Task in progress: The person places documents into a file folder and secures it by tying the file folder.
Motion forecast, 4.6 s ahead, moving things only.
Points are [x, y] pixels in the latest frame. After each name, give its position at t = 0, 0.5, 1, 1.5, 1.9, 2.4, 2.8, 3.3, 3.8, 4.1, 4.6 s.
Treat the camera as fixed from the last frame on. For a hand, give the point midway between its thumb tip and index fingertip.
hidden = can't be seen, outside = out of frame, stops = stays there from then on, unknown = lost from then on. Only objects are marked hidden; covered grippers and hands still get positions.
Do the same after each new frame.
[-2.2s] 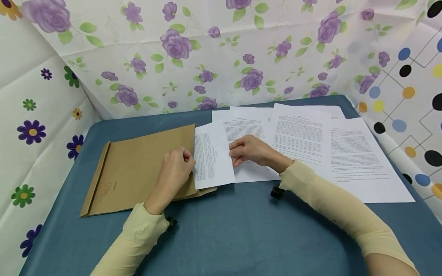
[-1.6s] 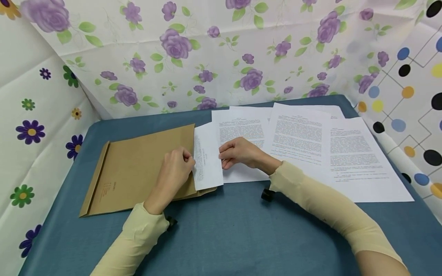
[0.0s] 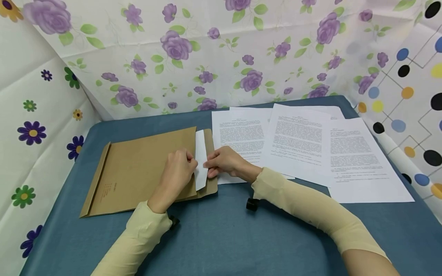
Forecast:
right hand: [203, 165] [195, 166] [193, 167] [196, 166] [206, 157] [223, 150] [238, 146] [260, 137] [284, 127] [293, 122] [294, 114]

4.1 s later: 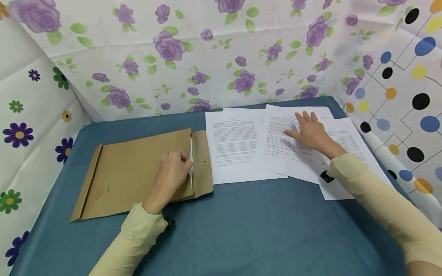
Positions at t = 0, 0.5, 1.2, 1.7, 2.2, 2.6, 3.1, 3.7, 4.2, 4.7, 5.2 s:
printed white sheet: [290, 141] [290, 141] [288, 140] [288, 140] [288, 138] [287, 136] [293, 128] [297, 116] [282, 94] [259, 108] [242, 131]
right hand: [285, 122] [286, 114] [284, 115] [282, 115] [283, 115] [291, 108] [301, 101] [314, 92] [316, 81] [289, 104] [272, 126]

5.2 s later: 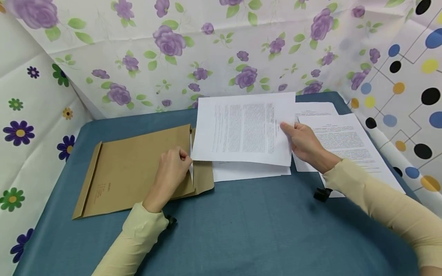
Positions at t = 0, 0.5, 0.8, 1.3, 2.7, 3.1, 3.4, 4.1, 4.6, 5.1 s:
printed white sheet: [244, 128] [238, 147] [240, 149] [229, 152] [200, 158] [197, 158] [195, 158] [193, 156] [191, 151] [191, 149]
right hand: [275, 123] [267, 139] [267, 142] [254, 142] [222, 154] [214, 159] [205, 160] [196, 159] [188, 161] [190, 164]

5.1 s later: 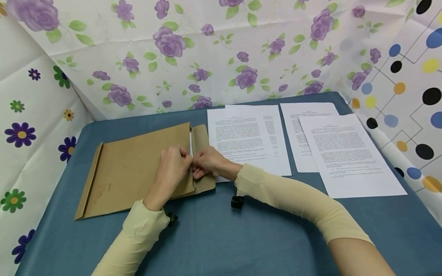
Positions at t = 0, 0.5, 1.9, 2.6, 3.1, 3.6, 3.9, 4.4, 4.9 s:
printed white sheet: [239, 141] [239, 141] [239, 141] [234, 142] [235, 142] [234, 144] [240, 144] [251, 140] [268, 126]
right hand: [191, 165] [196, 158] [223, 122] [222, 118] [224, 117] [238, 111] [250, 114] [273, 113] [294, 102]

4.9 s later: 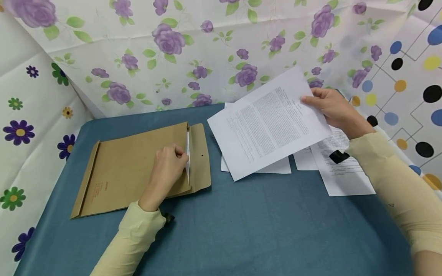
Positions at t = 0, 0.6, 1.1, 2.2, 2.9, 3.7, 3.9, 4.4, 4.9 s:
printed white sheet: [268, 124] [263, 108] [242, 130] [228, 148] [215, 152] [200, 156] [196, 155] [194, 156] [192, 155]
right hand: [294, 100] [296, 100] [275, 119] [252, 132] [244, 148] [224, 155] [216, 157] [209, 158] [196, 160]

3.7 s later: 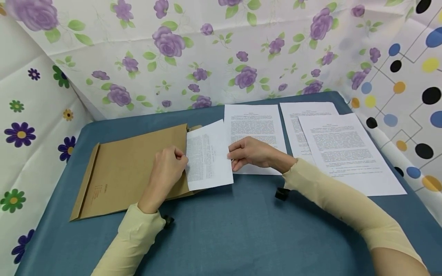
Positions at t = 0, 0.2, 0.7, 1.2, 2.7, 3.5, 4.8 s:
printed white sheet: [200, 157] [196, 157] [194, 157] [192, 156] [189, 151] stops
right hand: [224, 157] [216, 158] [209, 159] [196, 161] [189, 170] [190, 169] [223, 132]

